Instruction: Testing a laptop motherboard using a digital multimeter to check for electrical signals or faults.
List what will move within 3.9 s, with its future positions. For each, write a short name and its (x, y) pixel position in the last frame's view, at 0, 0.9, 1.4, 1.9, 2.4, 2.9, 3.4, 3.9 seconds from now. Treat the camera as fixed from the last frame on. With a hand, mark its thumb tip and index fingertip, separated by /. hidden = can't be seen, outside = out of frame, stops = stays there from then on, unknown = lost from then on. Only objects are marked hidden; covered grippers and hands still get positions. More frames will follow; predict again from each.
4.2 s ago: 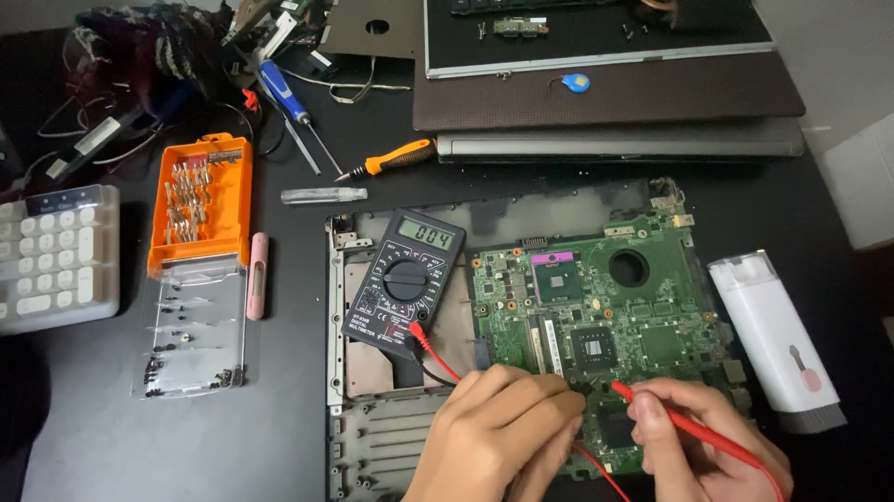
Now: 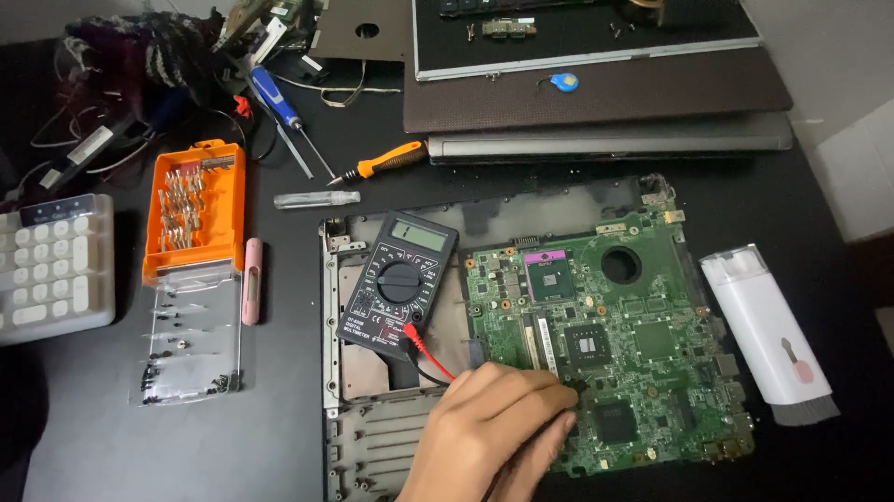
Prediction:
left hand: (568, 413)/(579, 400) (573, 415)/(581, 398) (600, 408)/(597, 397) stops

